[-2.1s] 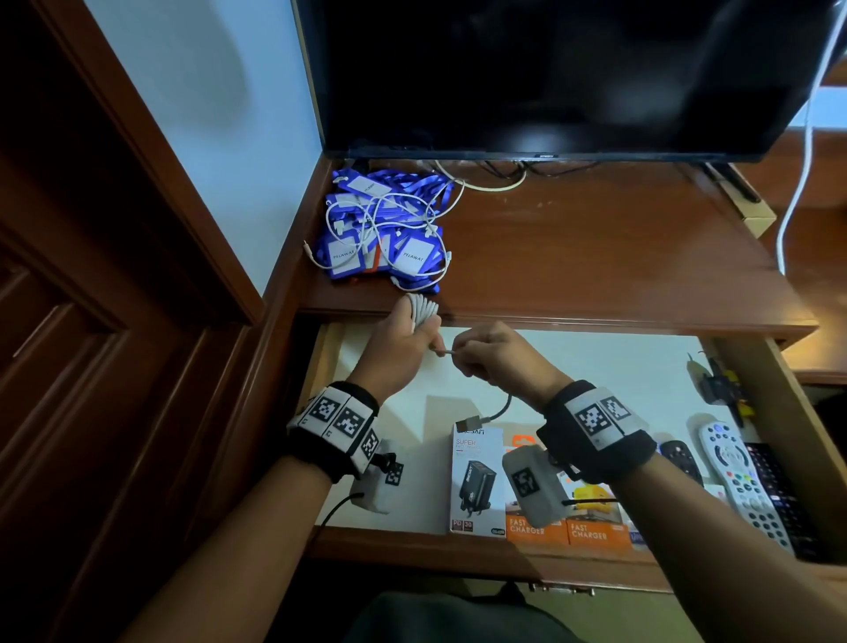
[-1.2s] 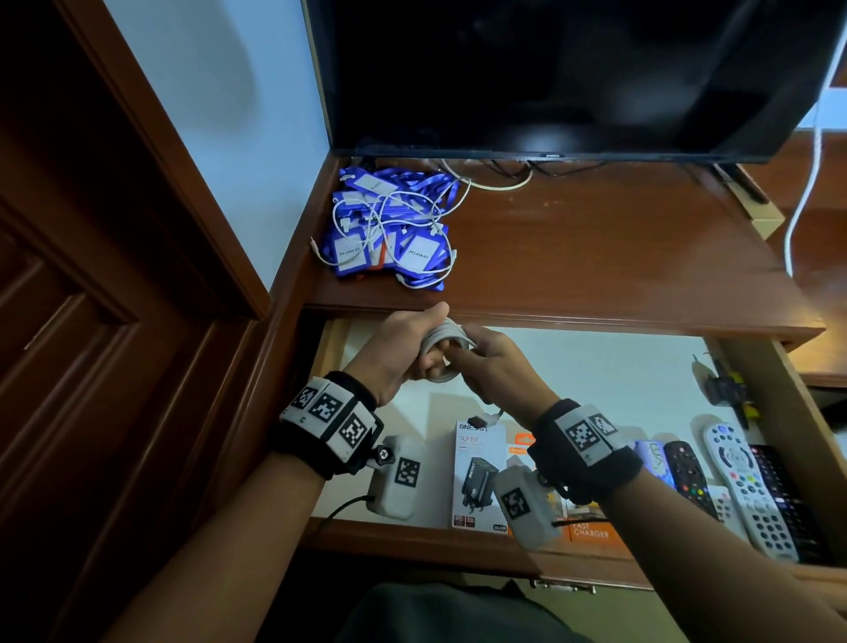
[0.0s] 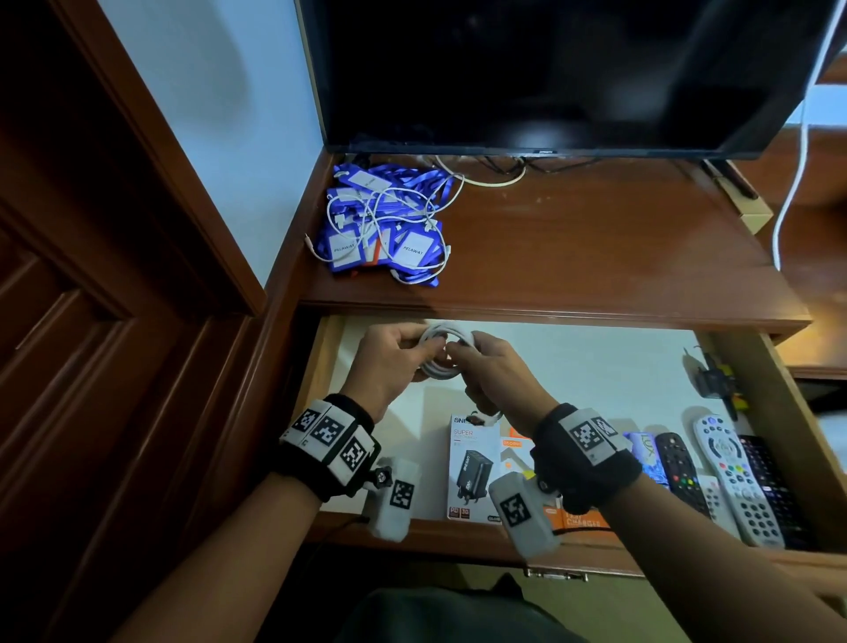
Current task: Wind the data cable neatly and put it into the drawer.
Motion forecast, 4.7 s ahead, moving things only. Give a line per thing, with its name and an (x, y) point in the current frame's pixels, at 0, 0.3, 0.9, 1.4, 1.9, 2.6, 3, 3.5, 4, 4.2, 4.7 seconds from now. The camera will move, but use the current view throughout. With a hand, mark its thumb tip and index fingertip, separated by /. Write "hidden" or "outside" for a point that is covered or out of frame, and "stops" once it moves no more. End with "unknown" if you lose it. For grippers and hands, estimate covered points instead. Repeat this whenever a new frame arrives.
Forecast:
white data cable: (446, 350) (431, 400) (446, 398) (450, 360) (448, 368) (458, 374) (431, 357) (445, 341) (455, 343) (456, 342) (447, 341)
left hand: (440, 341)/(449, 335) (433, 395)/(438, 390) (447, 389)/(458, 381) (444, 347)/(450, 338) (444, 354)/(446, 353) (454, 361)/(454, 360) (427, 346)/(421, 353) (436, 325)/(438, 337) (447, 332)/(449, 342) (450, 335)/(448, 340) (432, 334)/(442, 328)
right hand: (448, 343)/(455, 359) (476, 359)/(476, 371) (465, 372)/(459, 373) (467, 344)/(451, 358) (458, 361)/(451, 370) (465, 389)/(467, 377) (471, 386)/(465, 394) (467, 372)/(466, 380) (465, 359)/(457, 352) (459, 359)/(454, 358) (447, 361)/(441, 352)

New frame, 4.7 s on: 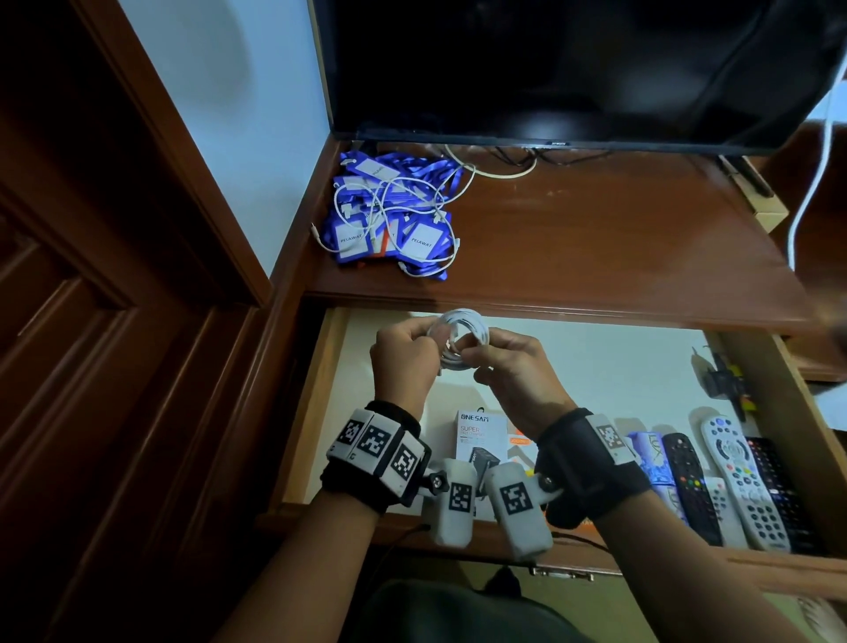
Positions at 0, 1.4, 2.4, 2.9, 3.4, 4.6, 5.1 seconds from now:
white data cable: (461, 338) (459, 361) (478, 345) (438, 366) (369, 433) (356, 473) hidden
white data cable: (397, 213) (397, 213) (397, 213) (397, 213) (397, 213) (418, 229) (492, 249)
left hand: (445, 330)/(455, 324) (444, 345)/(449, 337) (484, 339)/(474, 337) (441, 367)/(428, 356) (366, 416)/(367, 416) (346, 470)/(364, 449) (379, 447)/(370, 425)
right hand: (461, 359)/(455, 349) (452, 369)/(461, 367) (485, 348)/(472, 346) (480, 335)/(467, 330) (409, 261)/(403, 263) (414, 224)/(399, 222) (494, 265)/(504, 274)

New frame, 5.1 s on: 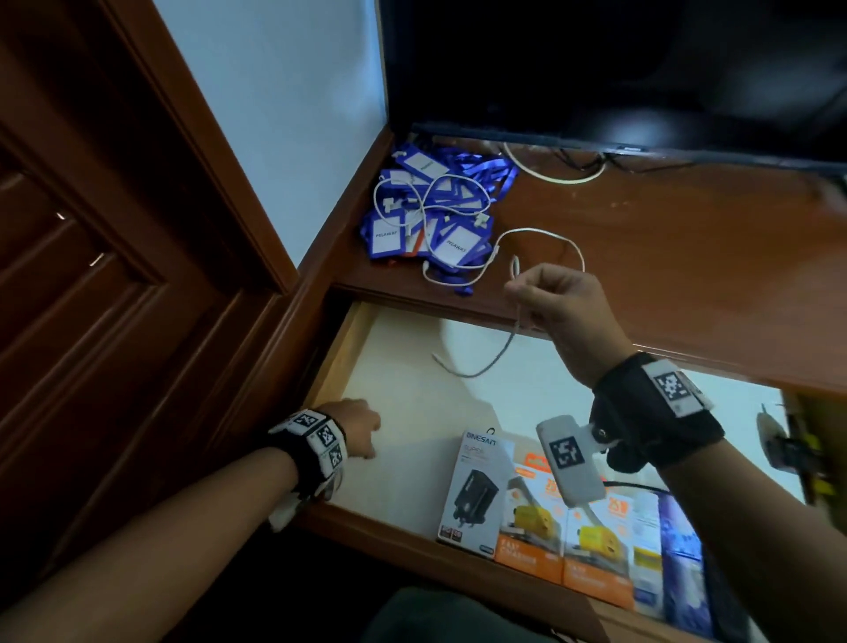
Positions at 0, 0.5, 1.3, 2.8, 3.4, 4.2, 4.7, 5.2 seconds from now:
white data cable: (513, 268) (598, 327) (686, 292) (617, 337) (506, 336) (549, 343) (493, 331) (447, 302)
left hand: (375, 451)/(374, 426) (594, 378)/(606, 352) (486, 217)/(475, 228) (430, 251)/(440, 274) (470, 301)/(479, 321) (483, 340)/(446, 383) (437, 283)/(413, 337) (410, 269)/(398, 309)
right hand: (507, 288)/(515, 299) (654, 375)/(652, 371) outside (691, 380)/(723, 400) (531, 330)/(551, 351) (638, 312)/(645, 341) (605, 374)/(614, 388) (524, 394)/(522, 405)

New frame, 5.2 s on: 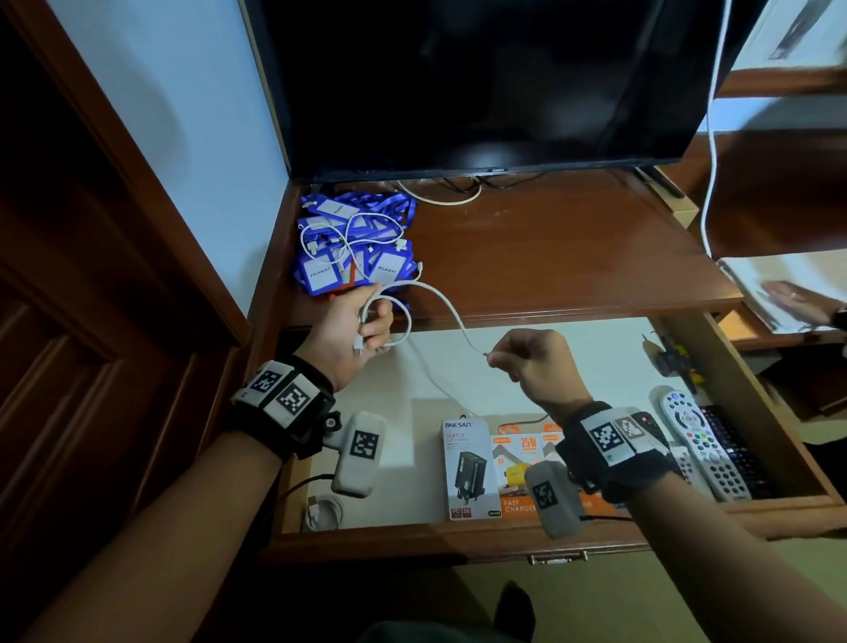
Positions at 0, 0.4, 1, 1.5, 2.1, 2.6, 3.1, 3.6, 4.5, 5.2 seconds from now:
white data cable: (408, 305) (405, 308) (390, 283) (402, 299) (424, 302) (412, 317) (421, 310) (422, 309) (413, 328) (398, 324)
left hand: (376, 280)/(380, 311) (380, 278)/(376, 304) (345, 258)/(356, 272) (393, 254)/(408, 282) (411, 266)/(428, 289) (408, 275)/(404, 298) (404, 267)/(403, 292) (417, 266)/(403, 301) (412, 289)/(400, 313) (379, 285)/(359, 316)
right hand: (492, 356)/(494, 363) (492, 361)/(498, 370) (465, 364)/(480, 373) (420, 350)/(426, 372) (450, 266)/(459, 299) (440, 277)/(456, 299) (427, 300)/(428, 310) (437, 290)/(438, 308) (424, 290)/(426, 328) (421, 332)/(418, 346)

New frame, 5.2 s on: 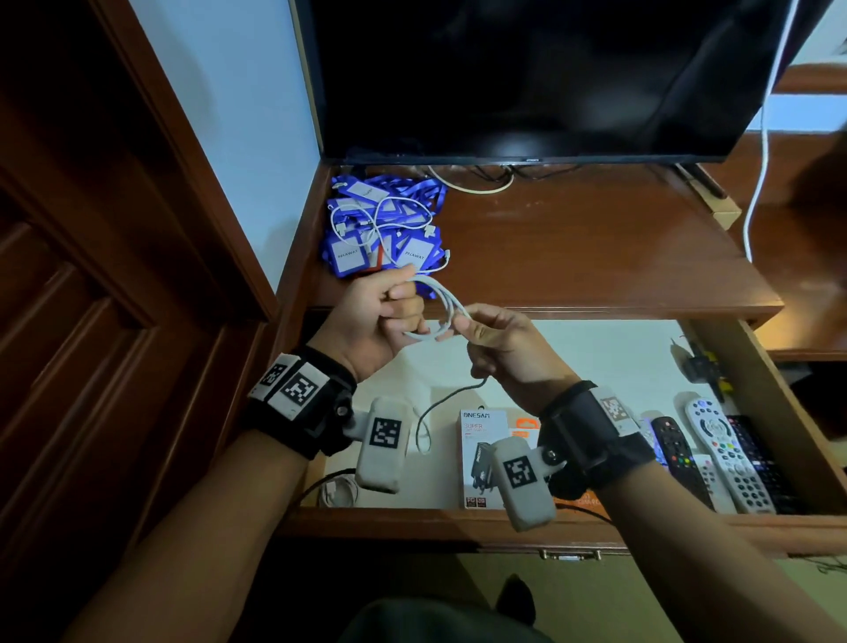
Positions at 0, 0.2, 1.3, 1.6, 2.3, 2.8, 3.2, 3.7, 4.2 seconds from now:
white data cable: (431, 308) (411, 304) (371, 305) (410, 329) (442, 369) (389, 299) (423, 297) (451, 332) (449, 366)
left hand: (414, 268)/(395, 297) (386, 268)/(379, 293) (345, 262)/(363, 290) (399, 297)/(406, 334) (439, 325)/(436, 364) (367, 266)/(372, 291) (407, 261)/(419, 288) (443, 302)/(452, 332) (463, 325)/(457, 358)
right hand: (454, 318)/(449, 331) (460, 335)/(476, 351) (410, 386)/(417, 407) (434, 359)/(440, 388) (473, 320)/(473, 349) (497, 368)/(502, 372) (445, 381)/(441, 392) (469, 327)/(478, 335) (464, 341)/(484, 344)

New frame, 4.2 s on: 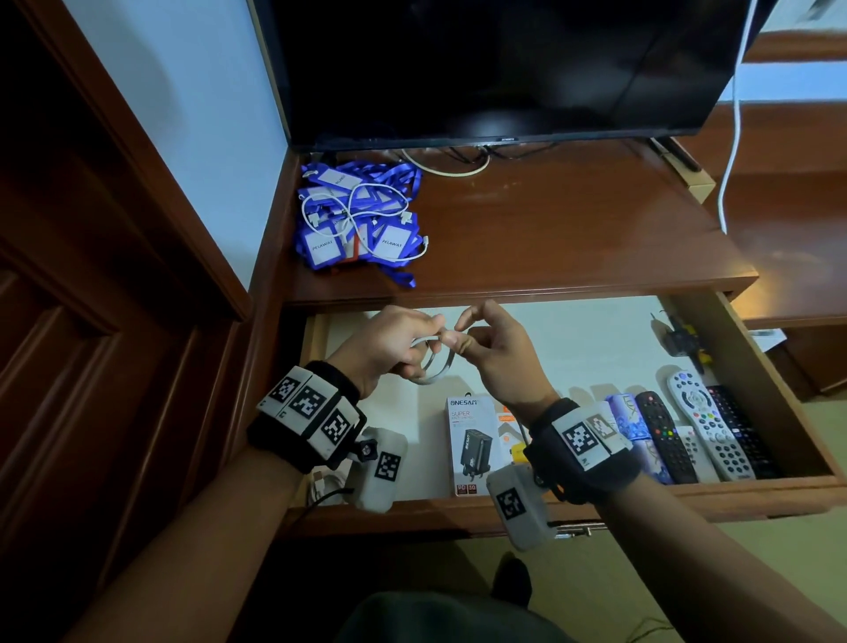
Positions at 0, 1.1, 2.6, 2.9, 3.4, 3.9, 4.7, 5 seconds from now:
white data cable: (430, 357) (432, 335) (431, 345) (443, 360) (438, 349) (424, 350) (434, 347) (444, 351)
left hand: (442, 313)/(437, 349) (423, 318)/(433, 330) (424, 329)/(427, 346) (434, 352)/(438, 346) (425, 338)/(427, 342) (412, 347)/(413, 345) (421, 353)/(426, 359) (432, 357)/(437, 362)
right hand: (445, 330)/(465, 333) (448, 320)/(454, 341) (444, 338)/(437, 343) (454, 354)/(447, 351) (443, 372)/(441, 349) (472, 375)/(465, 372) (457, 366)/(463, 376) (453, 363)/(470, 368)

